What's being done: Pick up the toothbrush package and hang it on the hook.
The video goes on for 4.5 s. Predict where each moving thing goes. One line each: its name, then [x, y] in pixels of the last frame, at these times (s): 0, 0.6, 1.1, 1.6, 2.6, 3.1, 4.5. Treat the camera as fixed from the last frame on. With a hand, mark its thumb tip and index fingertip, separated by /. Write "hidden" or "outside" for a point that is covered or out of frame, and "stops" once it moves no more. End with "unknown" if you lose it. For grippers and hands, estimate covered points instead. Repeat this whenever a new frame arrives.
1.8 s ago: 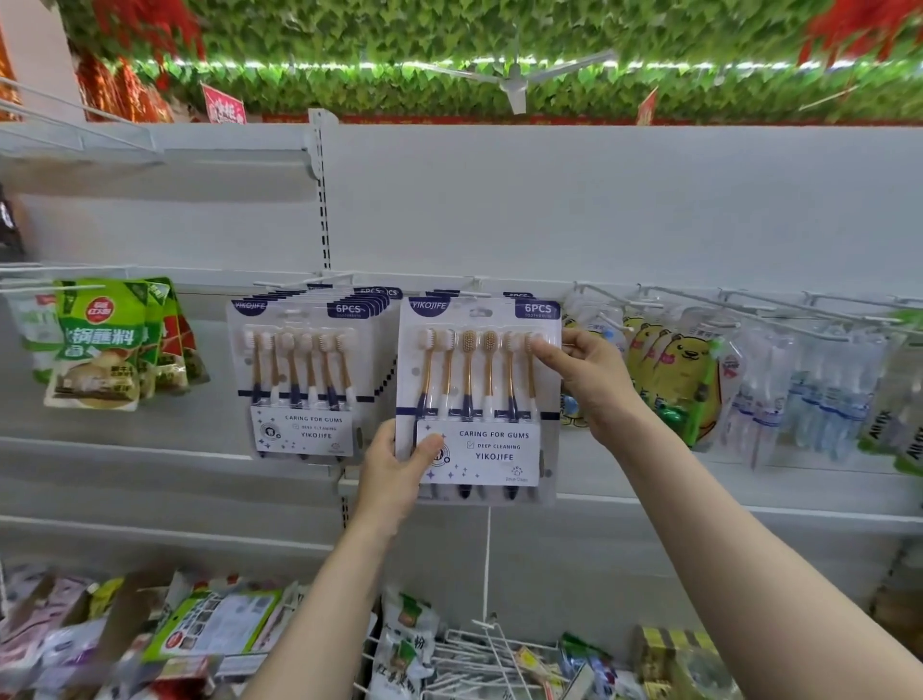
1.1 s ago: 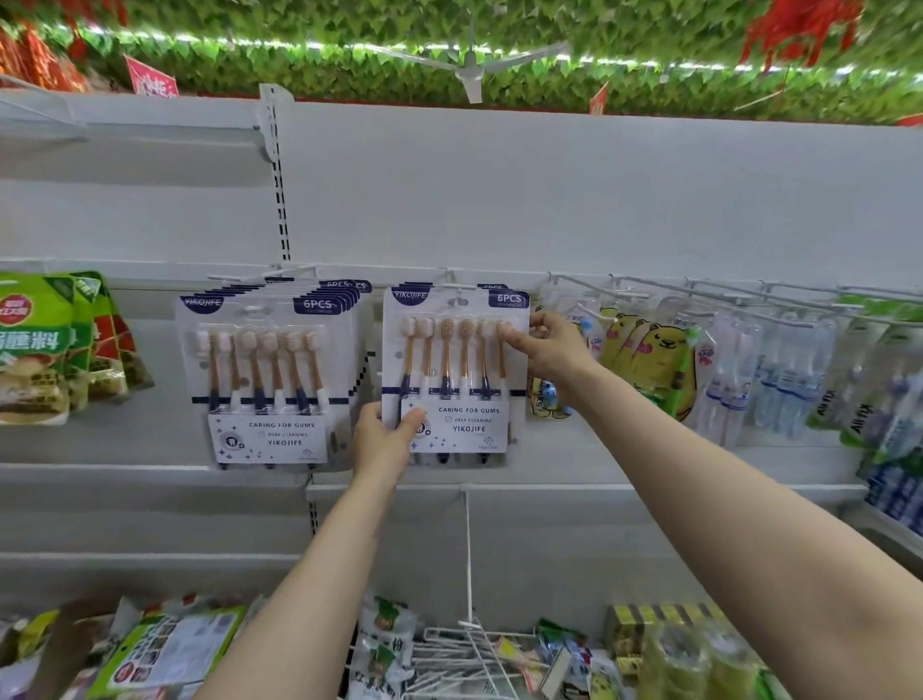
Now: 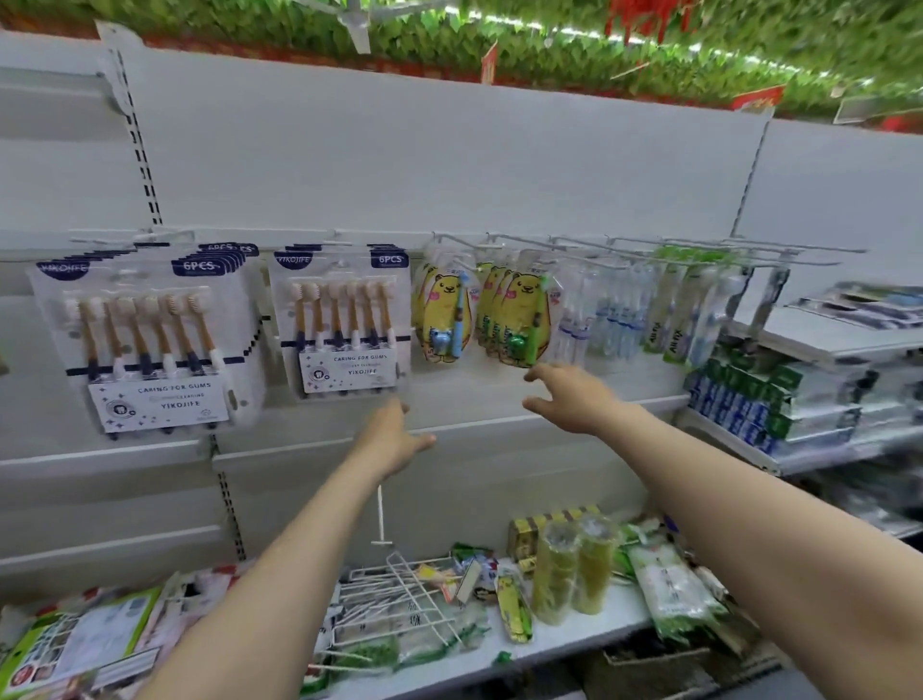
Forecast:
left hand: [436, 438]/[404, 409] [901, 484]/[848, 425] outside outside outside outside outside/[915, 286]
right hand: [523, 398]/[529, 375] outside outside outside outside outside outside

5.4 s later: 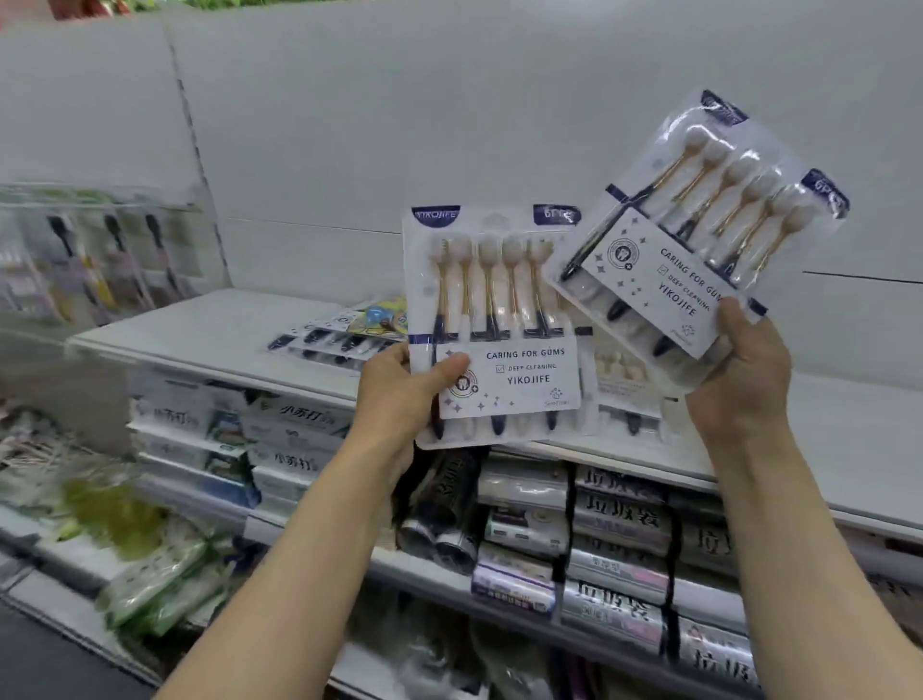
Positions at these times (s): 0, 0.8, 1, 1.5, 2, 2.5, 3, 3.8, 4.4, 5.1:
white six-pack of toothbrushes: [695, 242] outside outside outside outside outside outside outside hidden hidden
white six-pack of toothbrushes: [498, 325] outside outside outside outside outside outside outside outside outside
left hand: [463, 366]/[452, 355] outside outside outside outside outside outside outside outside outside
right hand: [716, 304]/[713, 299] outside outside outside outside outside outside outside outside outside

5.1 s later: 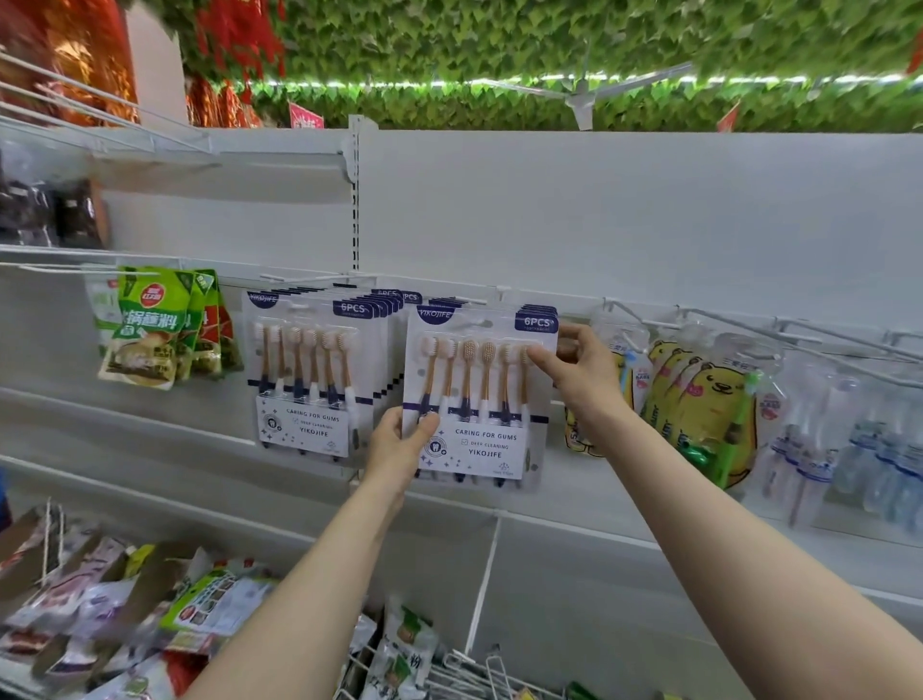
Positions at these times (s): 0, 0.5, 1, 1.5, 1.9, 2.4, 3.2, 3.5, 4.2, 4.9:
left hand: [436, 416]/[428, 412] [440, 487]/[396, 478] [624, 611]/[621, 511] outside unknown
right hand: [528, 346]/[551, 330] [543, 408]/[565, 396] [837, 633]/[848, 563] unknown

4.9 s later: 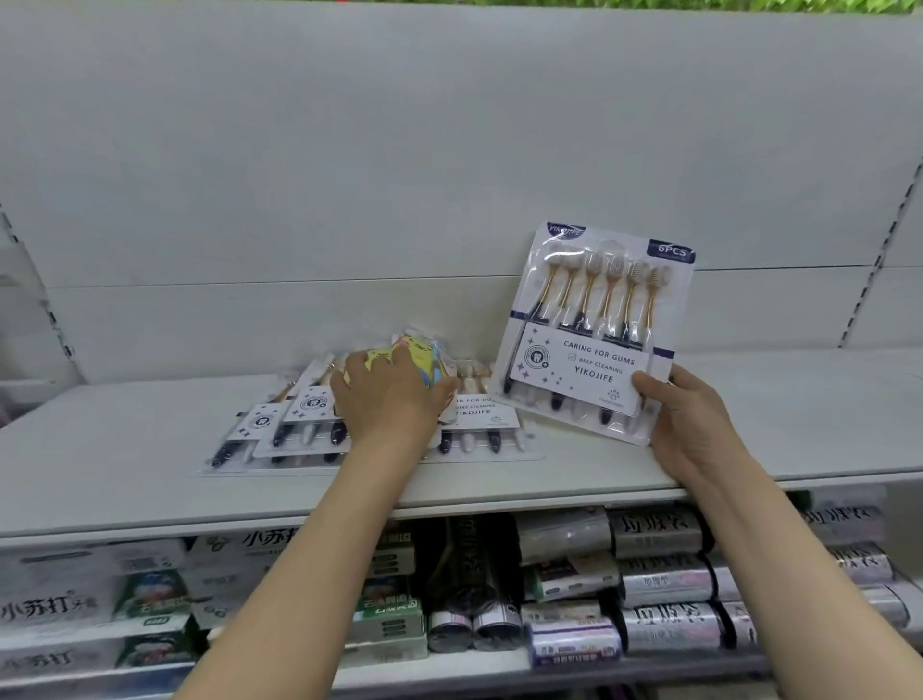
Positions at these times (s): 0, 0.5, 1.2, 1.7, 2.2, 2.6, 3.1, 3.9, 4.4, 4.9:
white six-pack of toothbrushes: [594, 332] [593, 331] [590, 324] [445, 355] outside outside outside outside outside outside
yellow bear pack with blue toothbrush: [414, 358] [433, 333] [397, 312] [76, 453] hidden hidden hidden outside outside outside
left hand: [454, 372]/[398, 351] [453, 370]/[387, 317] [400, 359]/[375, 358] [148, 545]/[104, 512] unknown
right hand: [630, 384]/[625, 368] [633, 385]/[627, 366] [630, 384]/[629, 360] [494, 436]/[500, 408] outside outside outside outside outside outside

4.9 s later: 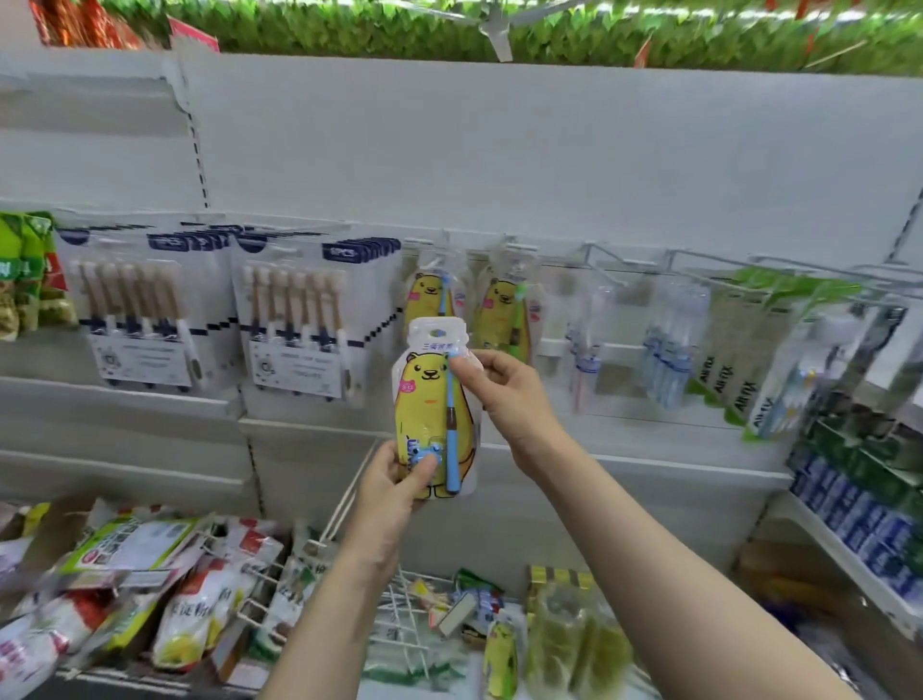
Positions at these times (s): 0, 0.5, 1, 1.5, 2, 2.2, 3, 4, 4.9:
yellow bear pack with blue toothbrush: [437, 410] [474, 394] [417, 338] [410, 324] [405, 305] [408, 308] [525, 384] hidden hidden
left hand: [437, 462]/[431, 447] [449, 435]/[439, 426] [410, 383]/[403, 382] [415, 366]/[408, 367] [418, 356]/[412, 355] [416, 363]/[413, 368] outside/[909, 545] outside outside
right hand: [454, 363]/[454, 363] [465, 341]/[469, 338] [428, 296]/[434, 296] [430, 294]/[440, 292] [436, 293]/[447, 293] [435, 308]/[450, 308] outside outside outside

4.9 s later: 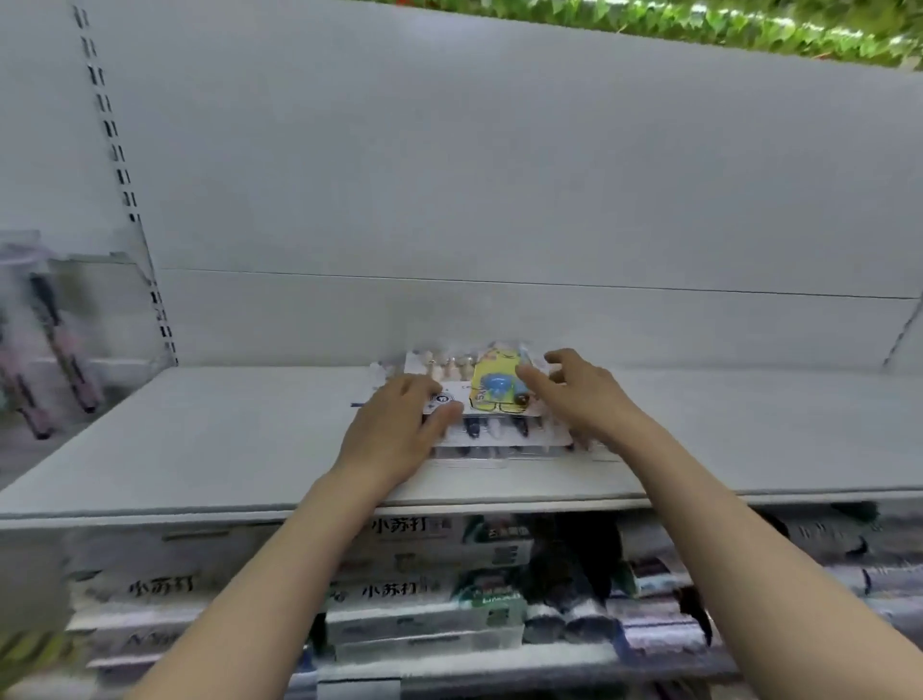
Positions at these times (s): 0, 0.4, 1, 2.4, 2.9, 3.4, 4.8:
yellow bear pack with blue toothbrush: [499, 381] [520, 370] [539, 344] [552, 347] [37, 469] hidden outside
white six-pack of toothbrushes: [476, 400] [476, 400] [476, 400] [392, 392] outside hidden outside
left hand: [456, 403]/[439, 390] [459, 407]/[432, 382] [461, 401]/[417, 387] [371, 455]/[346, 445] outside unknown
right hand: [517, 366]/[546, 356] [526, 371]/[550, 356] [542, 363]/[553, 360] [547, 397]/[554, 377] [23, 516]/[100, 482] unknown

